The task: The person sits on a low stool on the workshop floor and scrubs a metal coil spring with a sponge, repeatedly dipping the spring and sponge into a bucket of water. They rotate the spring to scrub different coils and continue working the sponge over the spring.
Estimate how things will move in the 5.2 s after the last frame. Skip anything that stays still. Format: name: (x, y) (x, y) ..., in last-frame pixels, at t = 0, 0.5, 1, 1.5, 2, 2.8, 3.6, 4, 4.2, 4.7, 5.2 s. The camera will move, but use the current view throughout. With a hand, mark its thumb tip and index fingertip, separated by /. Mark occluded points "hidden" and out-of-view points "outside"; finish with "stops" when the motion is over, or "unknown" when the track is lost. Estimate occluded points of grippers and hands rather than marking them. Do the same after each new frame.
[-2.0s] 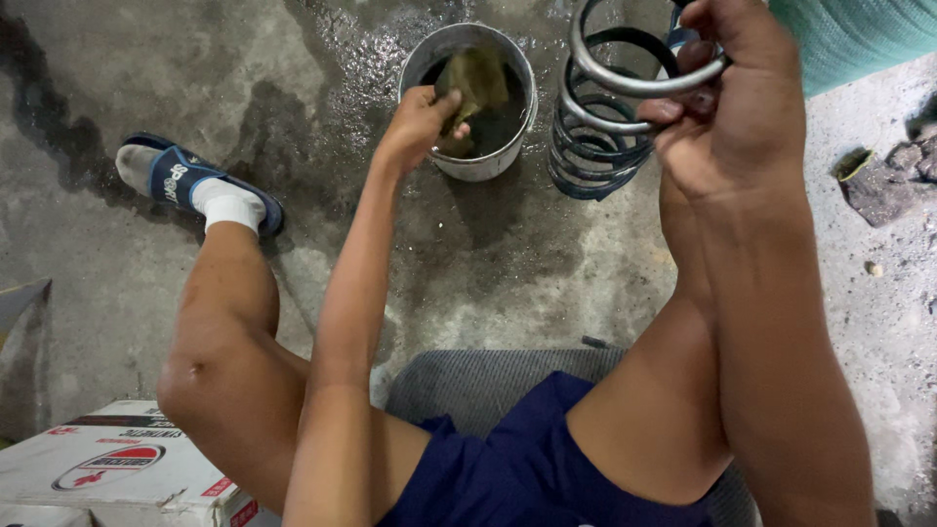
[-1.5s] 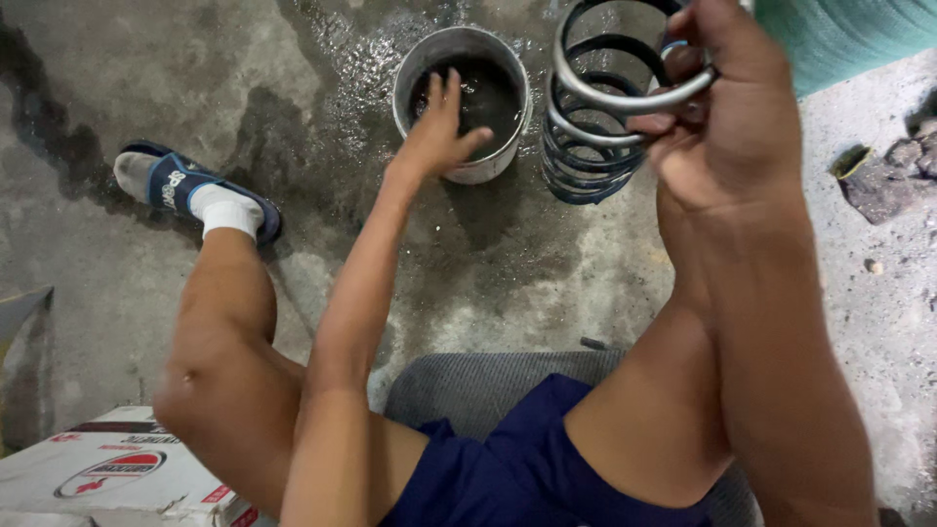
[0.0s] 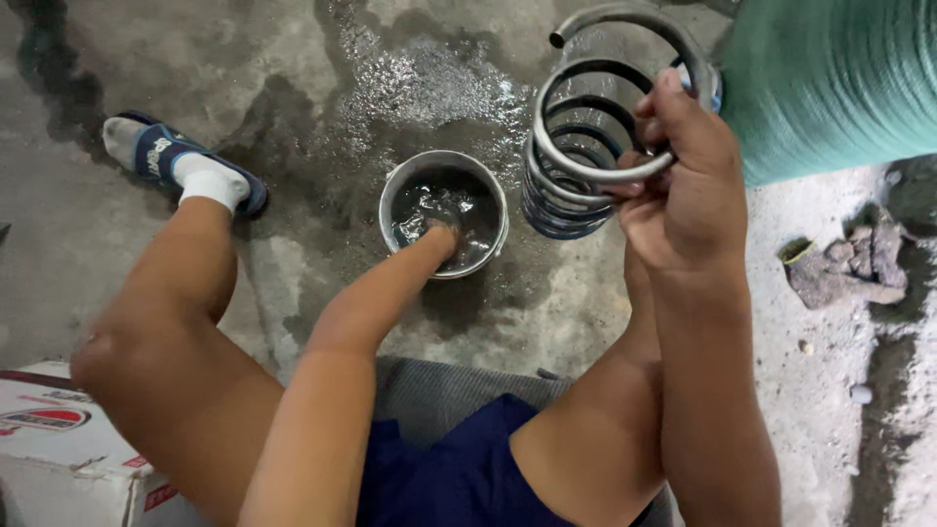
metal coil spring: (600, 129) (595, 142) (607, 142) (581, 146) (581, 144) (597, 147) stops
yellow-green sponge: hidden (465, 187) (450, 201) hidden hidden (447, 211) (457, 198) (462, 191) (468, 186) (472, 201) (461, 201)
left hand: (461, 254)/(460, 239) (461, 215)/(454, 212) (449, 223)/(470, 197) (461, 214)/(457, 213) (467, 233)/(465, 219) (460, 196)/(472, 194) (466, 204)/(463, 183) (467, 190)/(477, 180) (467, 193)/(483, 175) (478, 175)/(488, 183) (458, 194)/(482, 172)
right hand: (681, 83)/(657, 116) (681, 85)/(668, 117) (710, 83)/(693, 130) (670, 85)/(656, 116) (657, 86)/(645, 115) (678, 89)/(661, 117) (673, 93)/(656, 121) stops

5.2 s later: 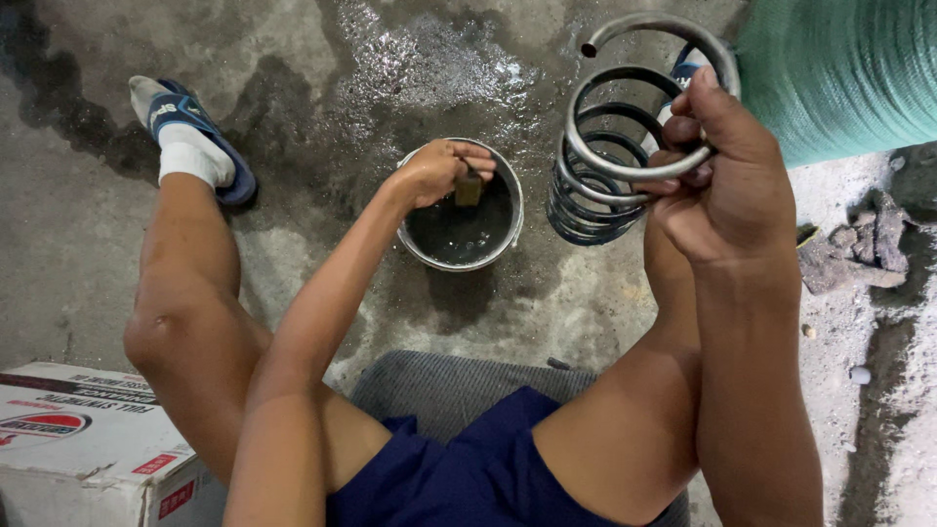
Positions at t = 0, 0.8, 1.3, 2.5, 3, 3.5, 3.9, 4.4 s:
metal coil spring: (625, 133) (603, 133) (604, 138) (617, 140) (619, 139) (615, 141) (600, 138) (517, 135)
yellow-green sponge: (468, 187) (479, 193) (485, 196) (447, 203) (461, 190) (468, 184) (419, 215) hidden
left hand: (465, 181)/(489, 158) (474, 240)/(472, 230) (480, 207)/(466, 213) (462, 188)/(458, 192) (467, 195)/(477, 175) (468, 169)/(472, 181) (479, 229)/(479, 208) (463, 244)/(481, 211)
right hand: (714, 78)/(692, 110) (675, 76)/(660, 105) (687, 79)/(670, 109) (704, 80)/(682, 113) (704, 81)/(683, 112) (696, 86)/(675, 115) (670, 82)/(652, 107) (549, 94)/(514, 109)

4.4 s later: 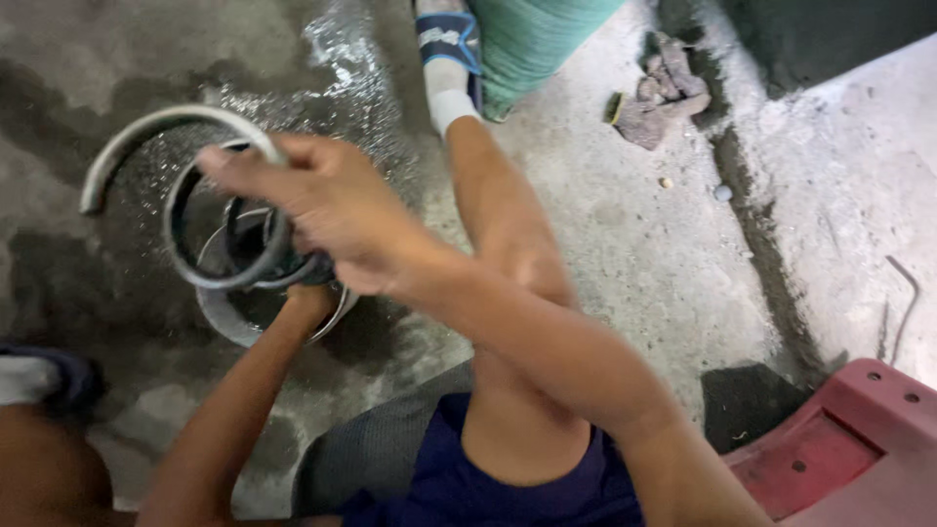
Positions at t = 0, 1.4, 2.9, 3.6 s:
metal coil spring: (227, 212) (346, 123) (246, 261) (331, 252)
left hand: (348, 282)/(344, 243) (317, 263)/(315, 253) (187, 218)/(198, 212) (276, 274)/(256, 255)
right hand: (211, 167)/(218, 184) (328, 48)/(338, 73) (171, 244)/(183, 237) (324, 243)/(310, 252)

